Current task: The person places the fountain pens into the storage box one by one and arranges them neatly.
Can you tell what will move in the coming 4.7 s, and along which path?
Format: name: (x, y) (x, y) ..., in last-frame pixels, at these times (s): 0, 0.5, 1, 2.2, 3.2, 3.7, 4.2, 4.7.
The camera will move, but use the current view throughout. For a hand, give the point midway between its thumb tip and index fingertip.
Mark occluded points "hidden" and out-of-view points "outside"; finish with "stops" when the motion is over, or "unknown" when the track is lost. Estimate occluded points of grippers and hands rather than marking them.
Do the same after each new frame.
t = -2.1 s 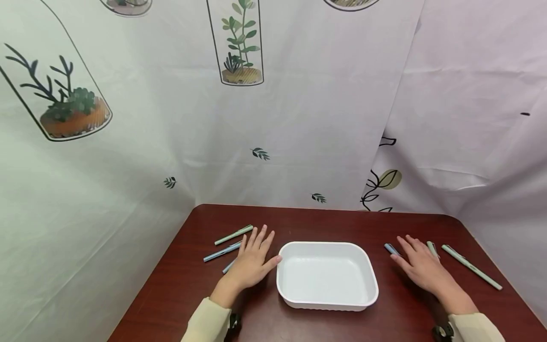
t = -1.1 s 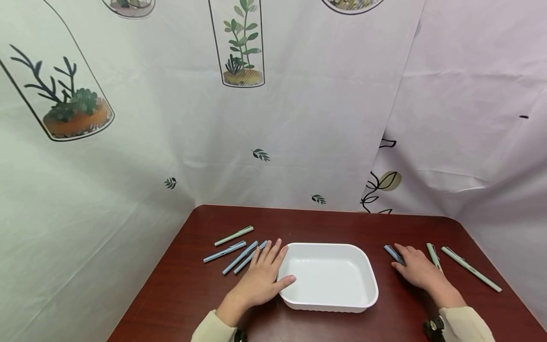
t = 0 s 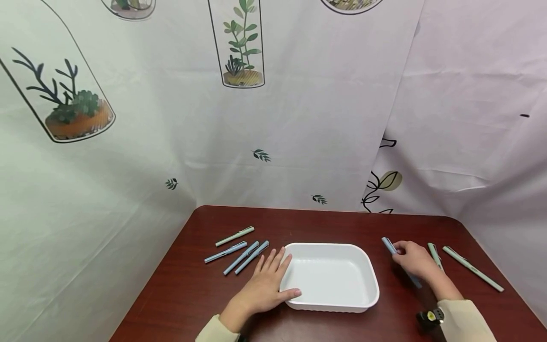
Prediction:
blue fountain pen: (401, 262) (393, 257) (378, 253) (332, 267) (309, 271) (300, 270) stops
right hand: (394, 255) (387, 248) (372, 243) (327, 258) (303, 265) (293, 269) stops

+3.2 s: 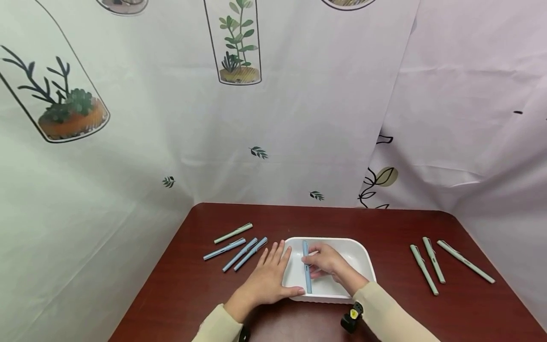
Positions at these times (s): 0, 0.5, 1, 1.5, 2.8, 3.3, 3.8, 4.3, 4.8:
blue fountain pen: (307, 267) (298, 267) stops
right hand: (301, 261) (292, 265) (291, 268) (291, 268) (315, 255) (347, 244) (375, 242) (399, 243) (414, 247)

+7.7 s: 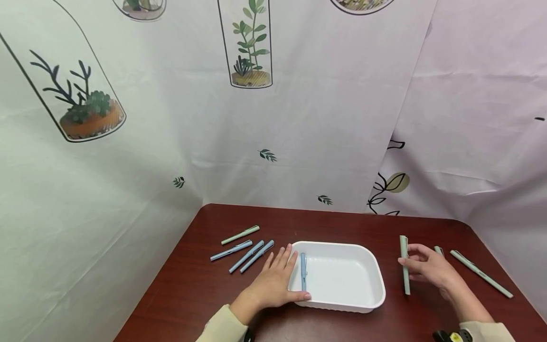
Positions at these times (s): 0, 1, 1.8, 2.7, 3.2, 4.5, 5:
green fountain pen: (405, 265) (380, 262) (359, 265) (343, 270) (333, 272) (313, 276) (310, 276)
right hand: (402, 257) (377, 254) (354, 257) (337, 264) (329, 267) (310, 277) (307, 276)

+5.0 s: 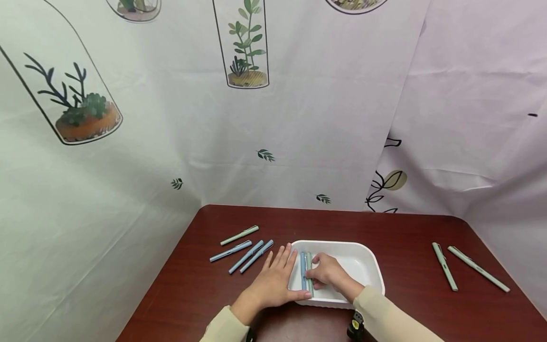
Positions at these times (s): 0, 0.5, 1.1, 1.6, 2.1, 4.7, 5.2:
right hand: (307, 275) (315, 271) (339, 265) (368, 262) (400, 257) unknown

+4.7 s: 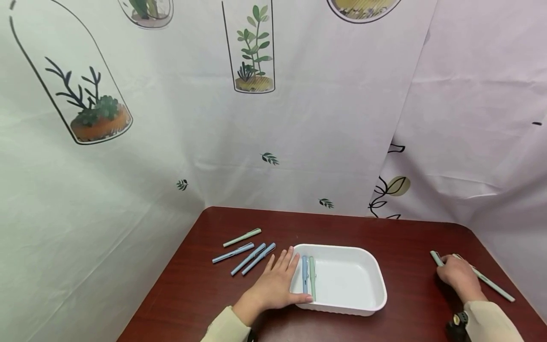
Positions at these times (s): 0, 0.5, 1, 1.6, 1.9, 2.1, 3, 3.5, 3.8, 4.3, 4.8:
green fountain pen: hidden hidden (431, 272) (417, 272) (409, 272) (404, 274) (378, 274) (363, 274) (356, 275) (345, 275) (336, 276)

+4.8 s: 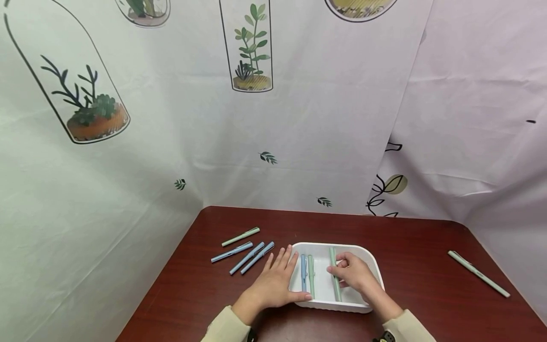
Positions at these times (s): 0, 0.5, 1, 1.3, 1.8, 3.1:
green fountain pen: (335, 274) (328, 275) (323, 276) stops
right hand: (329, 270) (323, 271) (319, 273) (315, 274) (315, 275) (342, 262)

